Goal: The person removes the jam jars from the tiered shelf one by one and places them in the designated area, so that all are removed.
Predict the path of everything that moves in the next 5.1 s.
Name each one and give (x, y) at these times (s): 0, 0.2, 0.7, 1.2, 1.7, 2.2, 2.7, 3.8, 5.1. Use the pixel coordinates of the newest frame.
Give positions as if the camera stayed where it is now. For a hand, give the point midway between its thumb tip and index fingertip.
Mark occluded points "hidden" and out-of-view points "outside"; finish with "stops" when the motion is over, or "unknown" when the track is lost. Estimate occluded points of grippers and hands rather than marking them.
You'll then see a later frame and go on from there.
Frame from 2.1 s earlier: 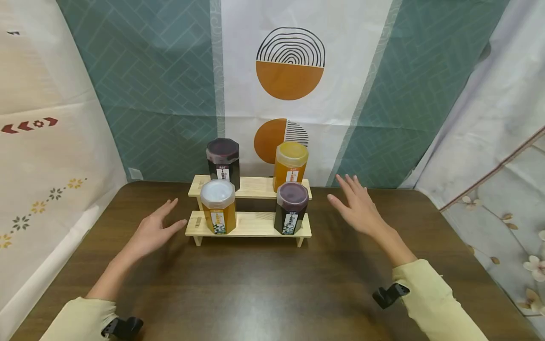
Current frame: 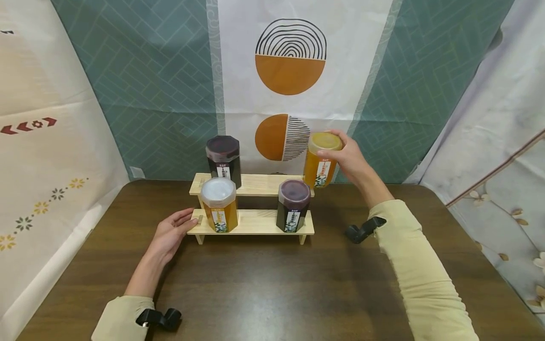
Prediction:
yellow jam jar with yellow lid: (322, 159) (332, 161) (334, 180) (329, 191) (331, 193) (326, 193) stops
dark jam jar with blackish lid: (224, 159) (224, 159) (224, 159) (224, 159) (224, 159) (224, 159) (224, 159) (225, 159) (311, 149)
right hand: (318, 141) (329, 144) (333, 165) (329, 180) (329, 178) (328, 162) (283, 143) (217, 148) (310, 134)

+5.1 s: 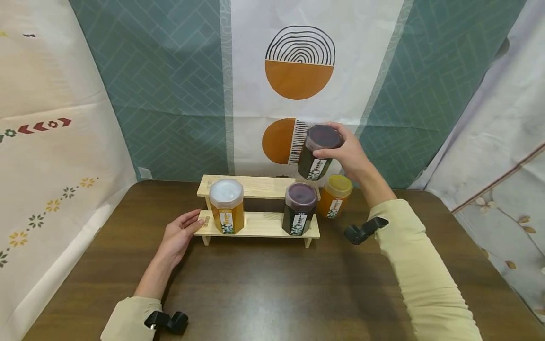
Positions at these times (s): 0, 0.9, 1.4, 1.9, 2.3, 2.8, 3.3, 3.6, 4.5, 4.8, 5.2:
dark jam jar with blackish lid: (318, 152) (380, 170) (374, 188) (369, 199) (370, 200) (379, 196) stops
dark jam jar with purple lid: (300, 209) (300, 209) (300, 209) (300, 209) (300, 209) (300, 209) (300, 209) (304, 209) (310, 206) (326, 204) (350, 207)
right hand: (318, 138) (378, 158) (373, 178) (369, 190) (378, 180) (356, 183) (311, 194) (298, 195) (301, 195) (317, 192) (343, 195)

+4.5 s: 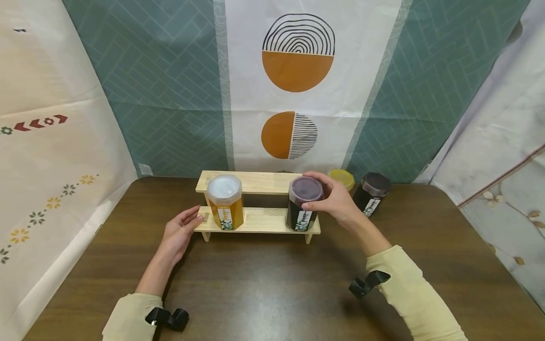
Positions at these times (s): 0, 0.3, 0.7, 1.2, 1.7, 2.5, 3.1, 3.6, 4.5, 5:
dark jam jar with purple lid: (304, 204) (320, 201) (346, 203) (345, 220) (343, 222) stops
amber jam jar with white lid: (226, 202) (226, 202) (226, 202) (226, 202) (226, 202) (226, 202) (226, 202) (228, 205) (281, 203) (344, 188)
right hand: (300, 191) (317, 187) (344, 191) (344, 208) (343, 211) (296, 177) (225, 184) (217, 192) (271, 189) (339, 172)

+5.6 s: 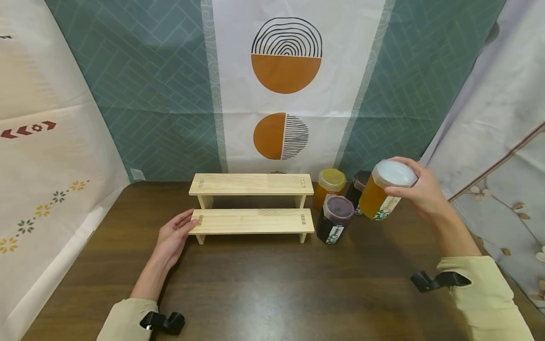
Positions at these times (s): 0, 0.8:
amber jam jar with white lid: (386, 190) (374, 220)
right hand: (384, 176) (373, 209)

